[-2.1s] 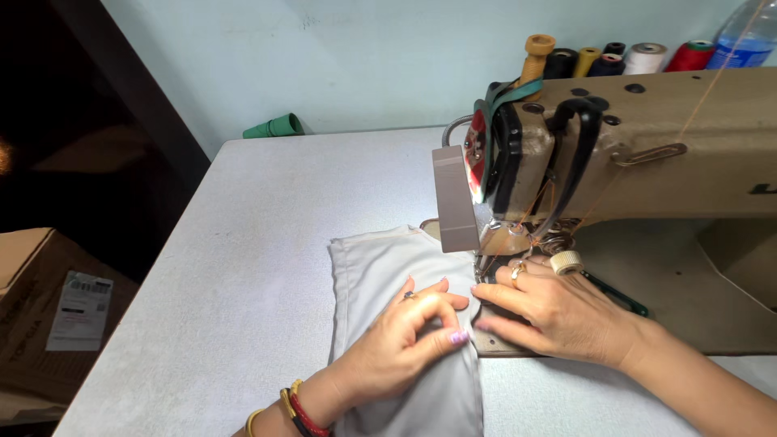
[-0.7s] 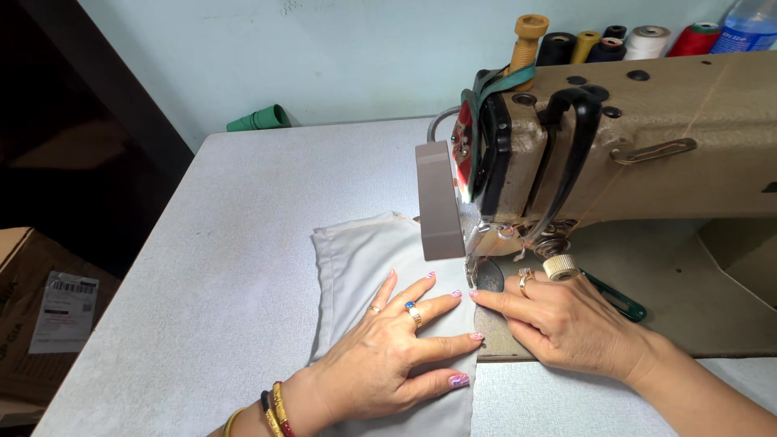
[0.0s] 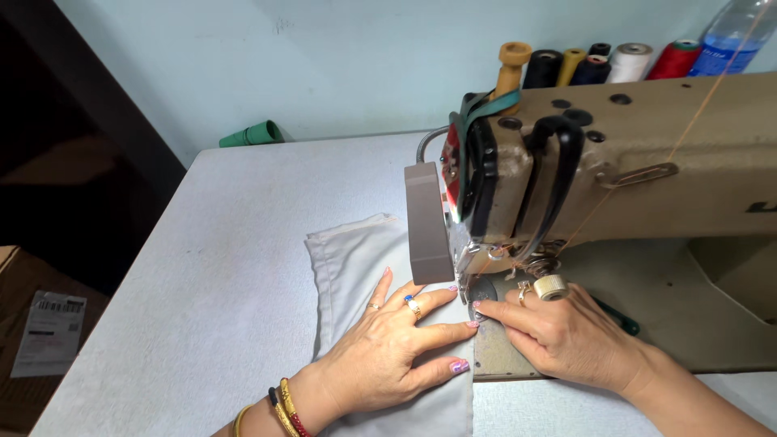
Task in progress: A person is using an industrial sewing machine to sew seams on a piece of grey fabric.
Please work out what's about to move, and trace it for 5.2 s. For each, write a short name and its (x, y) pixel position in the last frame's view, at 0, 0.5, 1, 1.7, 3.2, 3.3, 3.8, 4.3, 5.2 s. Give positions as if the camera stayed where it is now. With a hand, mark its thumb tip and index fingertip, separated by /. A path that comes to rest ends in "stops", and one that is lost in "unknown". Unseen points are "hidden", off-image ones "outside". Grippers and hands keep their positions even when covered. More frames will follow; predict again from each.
grey fabric piece: (393, 325) (396, 318) (393, 314) (393, 305) (395, 324) (394, 321) (360, 260) (521, 296) (519, 308)
green-handled thread snips: (611, 313) (615, 295) (618, 282) (635, 289) hidden (729, 313) stops
left hand: (460, 367)/(476, 329) (458, 350)/(473, 314) (458, 349)/(472, 310) (458, 344)/(473, 311) (411, 368)/(408, 388) (425, 373)/(402, 368) (319, 253)/(367, 241) (400, 239)/(428, 202) (484, 406)/(467, 386)
right hand: (510, 322)/(481, 305) (555, 304)/(560, 280) (624, 300)/(637, 288) (682, 304)/(667, 284) (645, 303)/(656, 271) (582, 279)/(571, 267) (541, 275)/(556, 289) (513, 428)/(522, 386) (491, 377)/(482, 310)

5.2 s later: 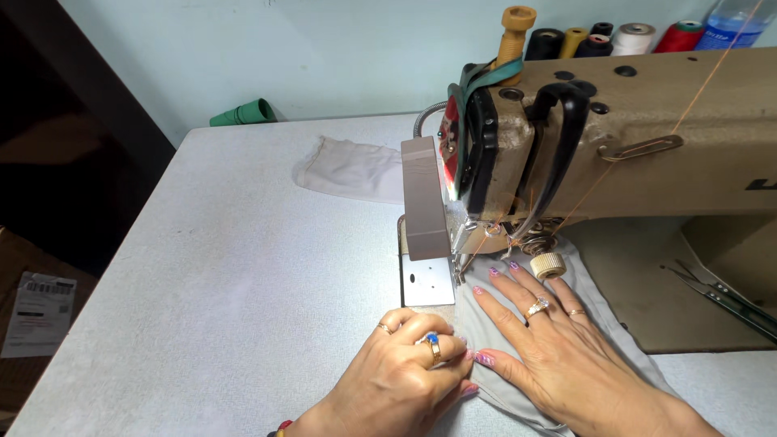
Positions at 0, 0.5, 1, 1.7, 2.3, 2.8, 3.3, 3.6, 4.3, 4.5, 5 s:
grey fabric piece: (516, 291) (502, 289) (495, 268) (492, 266) (498, 264) (503, 256) (347, 219) (314, 289) (348, 324) (366, 337) (372, 339)
left hand: (480, 388)/(463, 368) (473, 396)/(469, 350) (475, 366)/(471, 315) (455, 328)/(452, 287) (444, 299)/(444, 271) (443, 203)/(437, 195) (402, 244)/(369, 218) (394, 322)/(347, 322) (468, 365)/(464, 305) (490, 365)/(470, 300) (491, 345)/(473, 285)
right hand: (486, 359)/(478, 293) (489, 330)/(476, 272) (494, 295)/(493, 266) (482, 262)/(477, 240) (491, 251)/(491, 245) (535, 237)/(551, 250) (521, 270)/(532, 269) (494, 311)/(489, 303) (501, 305)/(472, 287) (506, 299)/(483, 280) (517, 287)/(493, 267)

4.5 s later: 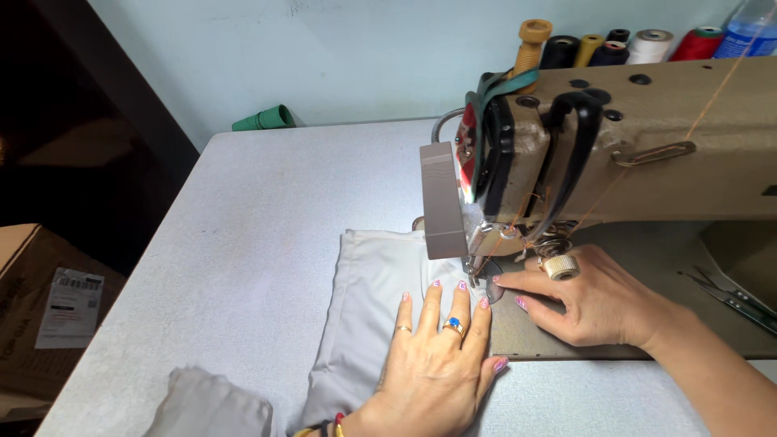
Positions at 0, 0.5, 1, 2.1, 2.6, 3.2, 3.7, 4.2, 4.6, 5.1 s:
grey fabric piece: (382, 334) (388, 336) (399, 338) (408, 344) (411, 348) (412, 345) (412, 336) (412, 323) (408, 308) (406, 304)
left hand: (504, 363)/(484, 300) (504, 344)/(487, 285) (488, 371)/(454, 285) (495, 418)/(450, 275) (491, 410)/(445, 265) (487, 400)/(443, 259) (485, 369)/(449, 251) (481, 331)/(448, 218) (466, 311)/(462, 210) (467, 304)/(462, 206)
right hand: (519, 299)/(497, 280) (531, 288)/(507, 268) (529, 285)/(509, 270) (529, 285)/(510, 272) (518, 363)/(484, 349) (512, 360)/(485, 351) (511, 336)/(482, 322) (511, 321)/(482, 294) stops

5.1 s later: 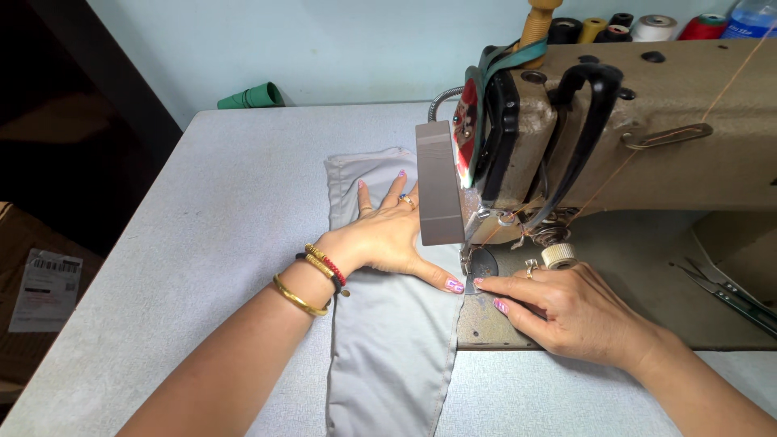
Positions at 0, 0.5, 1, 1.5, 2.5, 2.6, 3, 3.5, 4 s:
grey fabric piece: (395, 291) (394, 292) (364, 244) (524, 282) (512, 307) (513, 306) (513, 296) (510, 281) (513, 277)
left hand: (457, 292)/(454, 192) (434, 420)/(391, 343) (348, 204)/(396, 191) (442, 258)/(436, 248) (484, 397)/(464, 323) (480, 394)/(460, 324) (485, 378)/(466, 311) (477, 348)/(461, 301) (478, 367)/(465, 332)
right hand: (505, 307)/(475, 284) (506, 240)/(505, 238) (570, 296)/(529, 286) (519, 426)/(504, 393) (496, 346)/(491, 284) (495, 346)/(492, 285) (505, 318)/(498, 262) (502, 295)/(499, 250) (502, 344)/(489, 290)

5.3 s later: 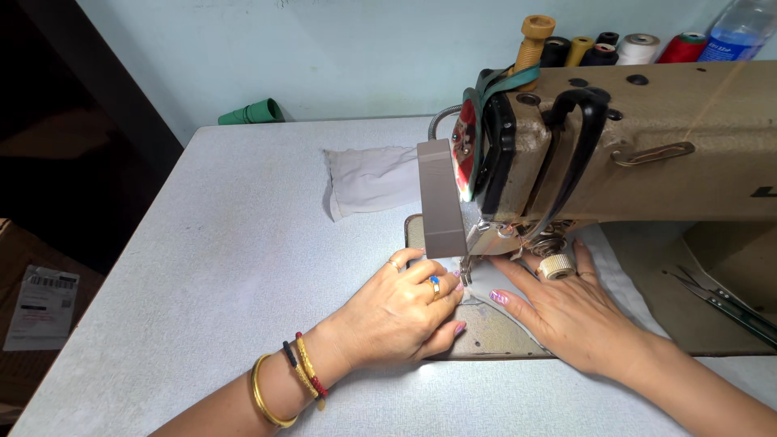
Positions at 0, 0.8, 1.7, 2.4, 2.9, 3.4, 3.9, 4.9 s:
grey fabric piece: (504, 269) (493, 264) (369, 307) (399, 341) (401, 350) (405, 345) (403, 336) (402, 305)
left hand: (465, 326)/(458, 292) (468, 225)/(466, 203) (436, 349)/(407, 344) (493, 418)/(470, 331) outside/(459, 320) (520, 429)/(440, 289) (504, 389)/(436, 253) (481, 308)/(467, 204)
right hand: (502, 298)/(491, 257) (513, 279)/(504, 263) (494, 320)/(471, 294) (499, 314)/(477, 291) (506, 305)/(480, 284) (514, 295)/(486, 273) (517, 292)/(489, 273) (516, 291)/(493, 272)

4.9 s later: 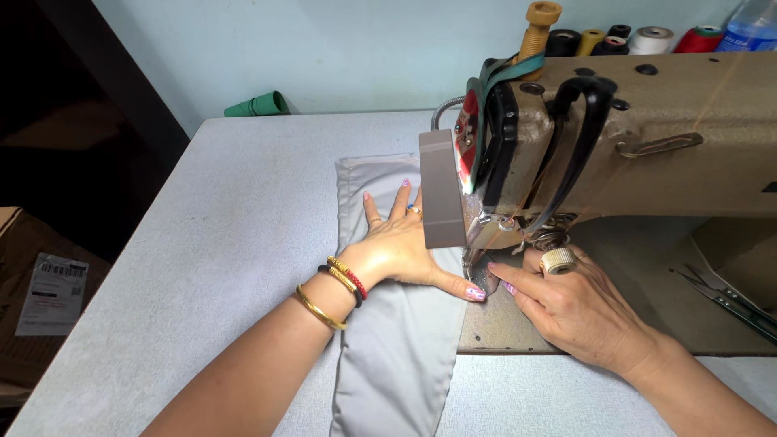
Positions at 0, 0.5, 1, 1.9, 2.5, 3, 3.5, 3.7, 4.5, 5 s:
grey fabric piece: (401, 297) (399, 292) (374, 267) (514, 311) (522, 315) (519, 300) (528, 295) (527, 293) (520, 279) (518, 273)
left hand: (479, 301)/(468, 198) (471, 353)/(427, 263) (366, 265)/(347, 294) (500, 356)/(467, 330) (486, 409)/(464, 320) (475, 380)/(466, 297) (470, 395)/(467, 363) (468, 399)/(464, 362) (456, 343)/(462, 308) (449, 326)/(457, 299)
right hand: (516, 286)/(493, 266) (511, 263)/(510, 258) (526, 254)/(536, 264) (517, 308)/(496, 260) (493, 349)/(481, 291) (496, 316)/(484, 266) (489, 403)/(479, 329) (491, 401)/(482, 328) (491, 340)/(479, 280) (496, 318)/(482, 267)

